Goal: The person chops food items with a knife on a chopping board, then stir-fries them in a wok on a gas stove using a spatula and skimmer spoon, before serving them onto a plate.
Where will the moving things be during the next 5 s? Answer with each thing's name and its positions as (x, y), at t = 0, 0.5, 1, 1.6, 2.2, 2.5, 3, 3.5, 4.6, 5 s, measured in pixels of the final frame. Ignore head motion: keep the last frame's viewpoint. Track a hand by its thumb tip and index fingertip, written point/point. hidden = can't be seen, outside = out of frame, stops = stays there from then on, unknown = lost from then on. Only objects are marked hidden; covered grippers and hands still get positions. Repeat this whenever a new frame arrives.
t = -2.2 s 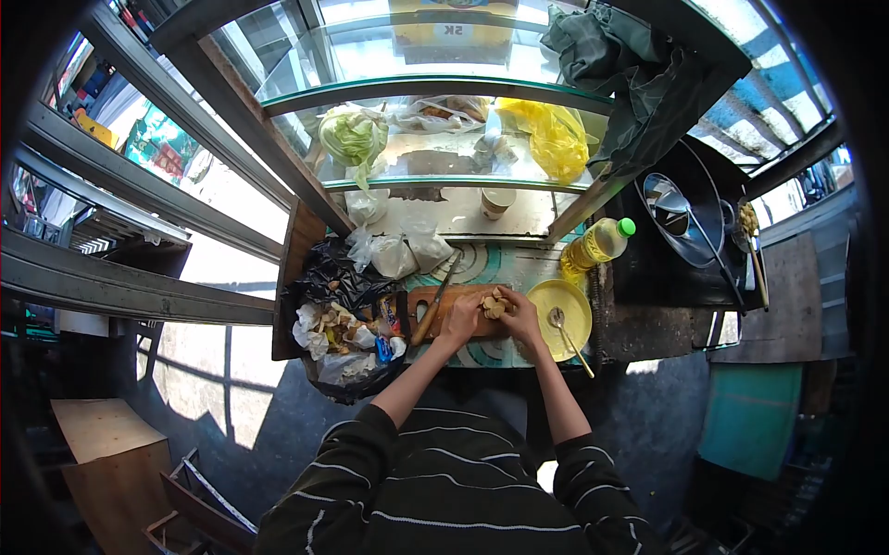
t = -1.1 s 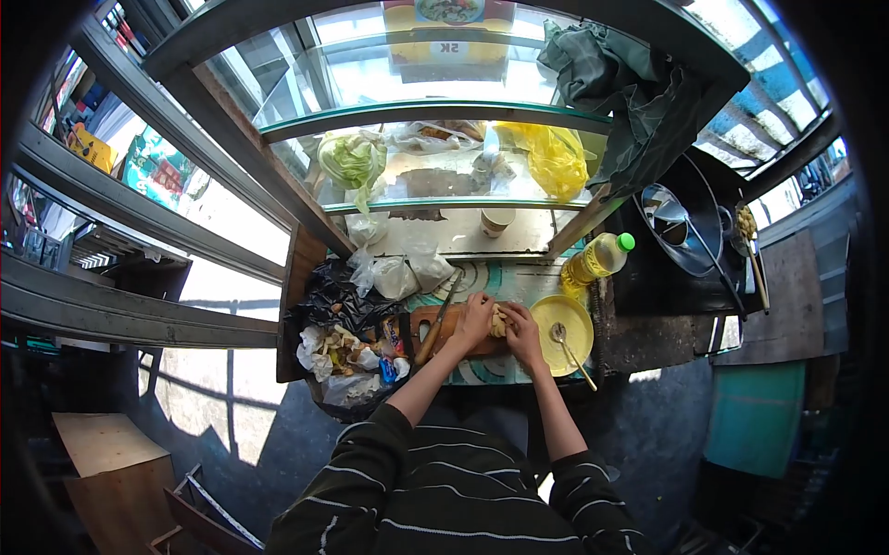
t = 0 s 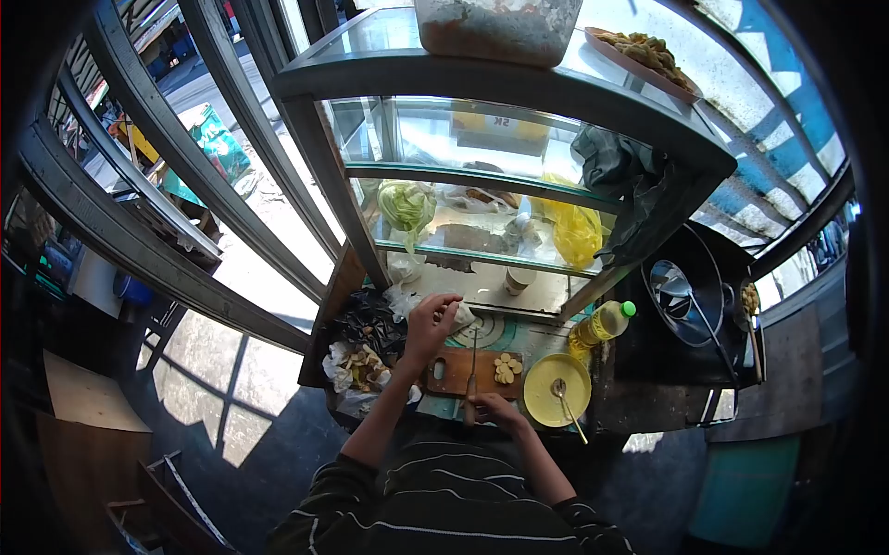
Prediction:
kitchen knife with wooden handle: (472, 377) (539, 351) (546, 325) (540, 329) (528, 342) (529, 342) (531, 342) (533, 351) (496, 389) (518, 378)
brown tapered food chunk: hidden hidden hidden hidden hidden hidden hidden (479, 215) (447, 348) (479, 216)
left hand: (454, 304)/(459, 298) (472, 217)/(472, 210) (475, 191)/(470, 187) (493, 194)/(483, 177) (482, 197)/(476, 178) (484, 198)/(481, 176) (479, 197)/(468, 182) (485, 229)/(472, 207) (459, 357)/(444, 342) (477, 234)/(472, 206)
right hand: (470, 400)/(464, 406) (541, 387)/(538, 377) (552, 348)/(545, 338) (546, 346)/(541, 337) (531, 358)/(530, 351) (532, 357)/(537, 352) (535, 359)/(537, 353) (537, 367)/(533, 359) (504, 413)/(508, 411) (524, 401)/(527, 399)

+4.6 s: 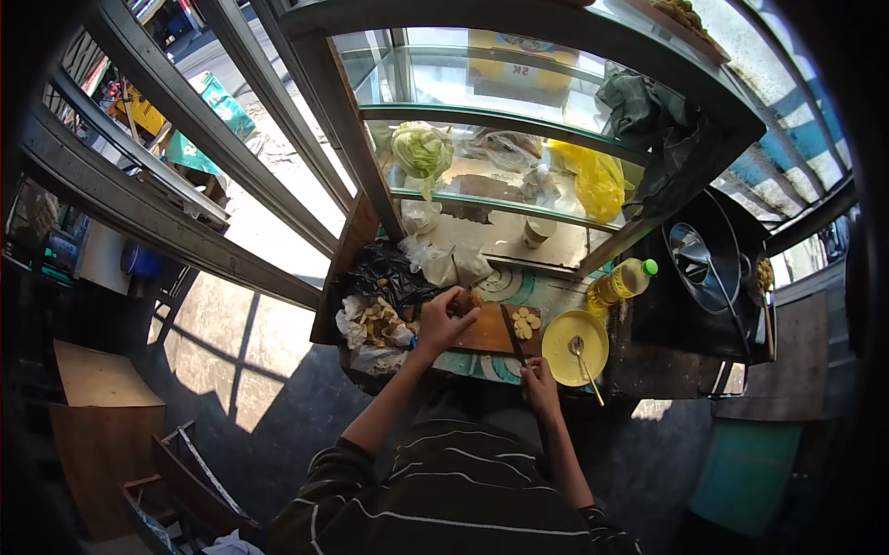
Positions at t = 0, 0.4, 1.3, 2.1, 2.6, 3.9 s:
kitchen knife with wooden handle: (515, 344) (538, 334) (543, 163) (557, 157) (544, 149) hidden
brown tapered food chunk: (467, 300) (500, 162) hidden hidden hidden hidden
left hand: (480, 309)/(464, 294) (499, 181)/(493, 151) (504, 155)/(491, 138) (524, 150)/(521, 127) (519, 137)/(501, 116) (500, 128)/(496, 129)
right hand: (523, 370)/(527, 368) (544, 358)/(547, 356) (539, 173)/(545, 167) (549, 151)/(551, 152) (532, 140)/(532, 143) (522, 153)/(532, 140)

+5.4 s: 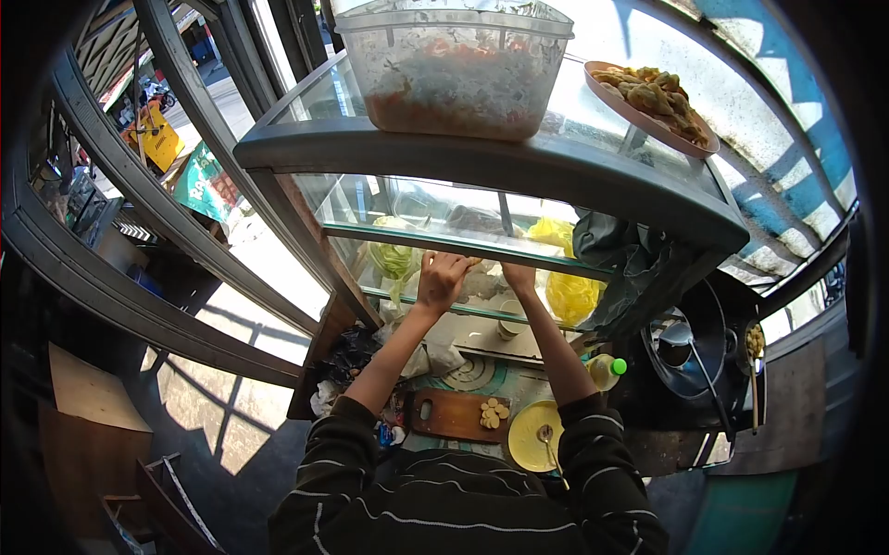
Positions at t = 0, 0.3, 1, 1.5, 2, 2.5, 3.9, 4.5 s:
kitchen knife with wooden handle: (507, 226) (512, 229) (516, 290) (554, 277) (544, 280) (555, 281) (482, 423) (463, 441)
clear plastic bag of brown food: (476, 228) (476, 228) (474, 255) (489, 248) (504, 241) (502, 249) (491, 255) (491, 255)
left hand: (467, 271)/(471, 264) (477, 259)/(479, 253) (479, 287)/(468, 285) (493, 281)/(498, 268) (523, 263)/(529, 235) (495, 275)/(504, 266) (460, 410)/(461, 406) (448, 427)/(444, 413)
right hand: (496, 248)/(502, 242) (497, 254)/(501, 253) (489, 296)/(493, 297) (522, 282)/(525, 282) (516, 284)/(519, 282) (533, 276)/(537, 276) (494, 437)/(482, 448) (469, 457)/(466, 467)

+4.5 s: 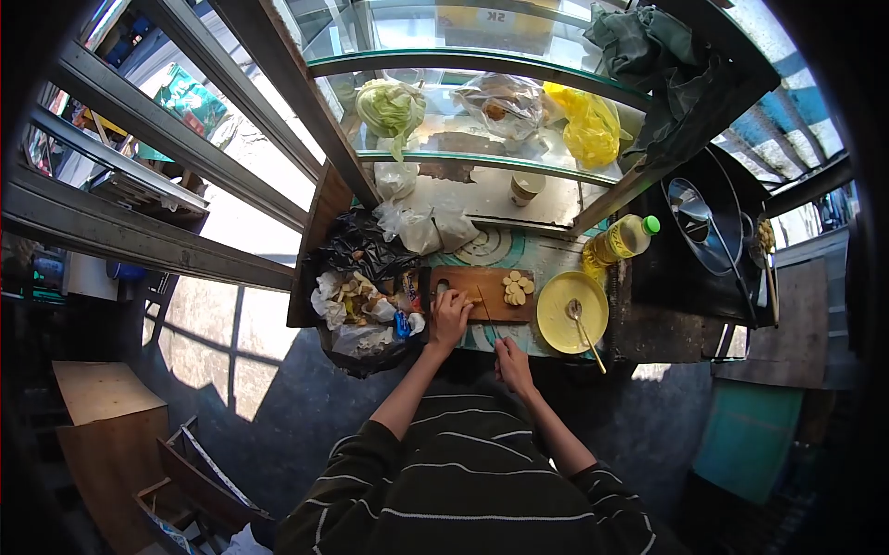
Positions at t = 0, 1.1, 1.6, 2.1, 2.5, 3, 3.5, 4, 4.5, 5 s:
kitchen knife with wooden handle: (490, 322) (482, 321) (477, 303) (485, 269) (432, 263) (523, 323) (490, 333) (488, 328) (484, 305) (500, 271)
tan sausage-shaped food piece: (468, 300) (468, 300) (464, 302) (458, 302) (481, 298) (482, 293) (472, 302) (472, 301) (469, 301) (467, 338)
left hand: (471, 308)/(465, 293) (469, 305)/(465, 293) (469, 308)/(462, 289) (462, 316)/(450, 293) (463, 321)/(460, 301) (491, 310)/(507, 297) (466, 311)/(471, 295) (466, 310)/(473, 295) (465, 311)/(467, 294) (468, 343)/(468, 333)
right hand: (500, 340)/(497, 353) (493, 340)/(494, 351) (484, 325)/(482, 336) (480, 284)/(491, 287) (432, 295)/(435, 300) (516, 345)/(510, 351) (500, 353)/(489, 362) (498, 346)/(494, 357) (492, 324)/(488, 338) (489, 286)/(503, 282)

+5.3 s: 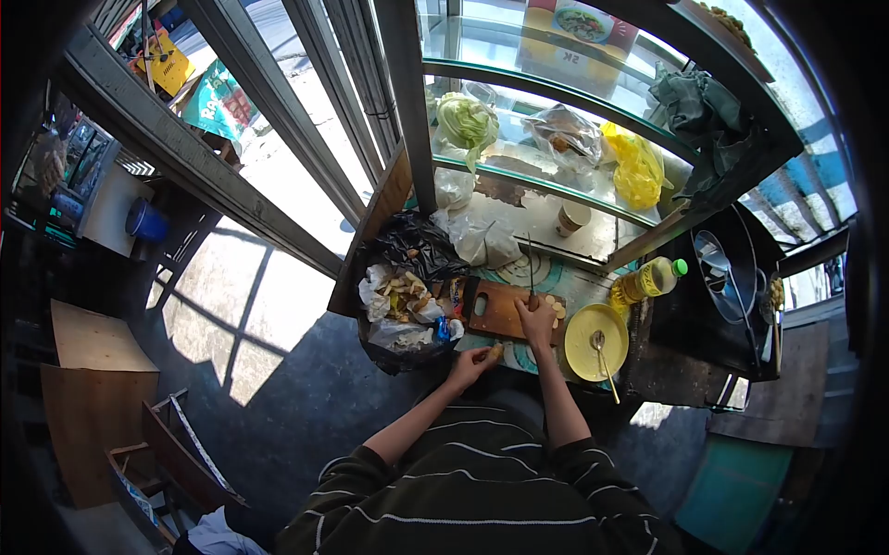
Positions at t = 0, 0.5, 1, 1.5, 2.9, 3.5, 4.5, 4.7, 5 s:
kitchen knife with wooden handle: (532, 277) (533, 314) (529, 352) (528, 352) (517, 331) (513, 323) (518, 297) (509, 282) (544, 307)
tan sausage-shaped food piece: (492, 354) (518, 322) (517, 322) (517, 321) (514, 320) (515, 320) (500, 323) (497, 321) (509, 318)
left hand: (494, 358)/(490, 349) (517, 331)/(514, 315) (514, 330)/(511, 317) (514, 328)/(512, 316) (515, 331)/(511, 317) (513, 327)/(508, 315) (501, 331)/(497, 317) (498, 330)/(496, 312) (511, 325)/(509, 308)
right hand: (517, 299)/(525, 302) (543, 331)/(535, 348) (536, 358)/(533, 376) (534, 361)/(532, 376) (527, 347)/(530, 359) (524, 340)/(524, 354) (513, 309)/(519, 295) (503, 298)/(512, 285) (535, 308)/(536, 312)

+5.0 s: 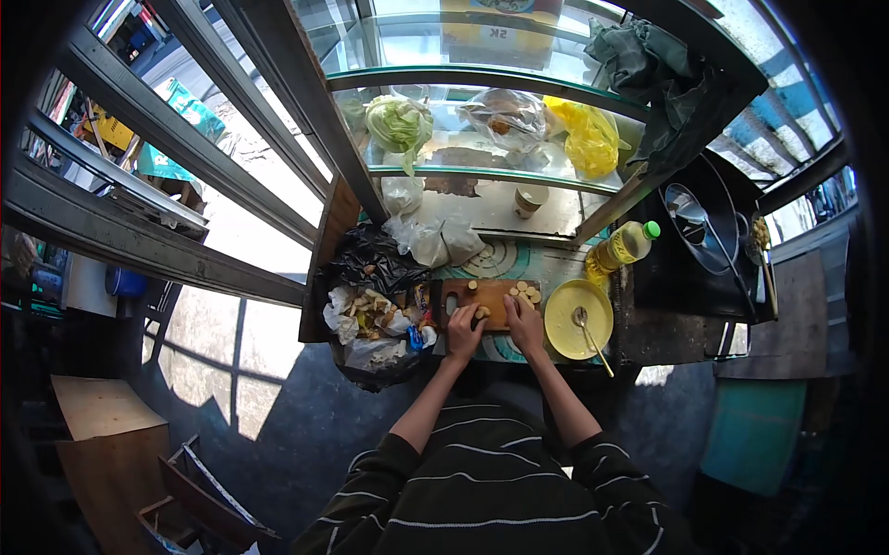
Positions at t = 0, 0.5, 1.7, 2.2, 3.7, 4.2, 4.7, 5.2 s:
kitchen knife with wooden handle: (514, 297) (504, 340) (502, 345) (499, 336) (499, 342) (499, 342) (500, 339) (496, 326)
right hand: (504, 300)/(508, 303) (514, 353)/(511, 369) (513, 352)/(512, 368) (507, 342)/(504, 358) (508, 352)/(505, 365) (509, 353)/(507, 365) (510, 350)/(509, 364) (507, 341)/(505, 355)

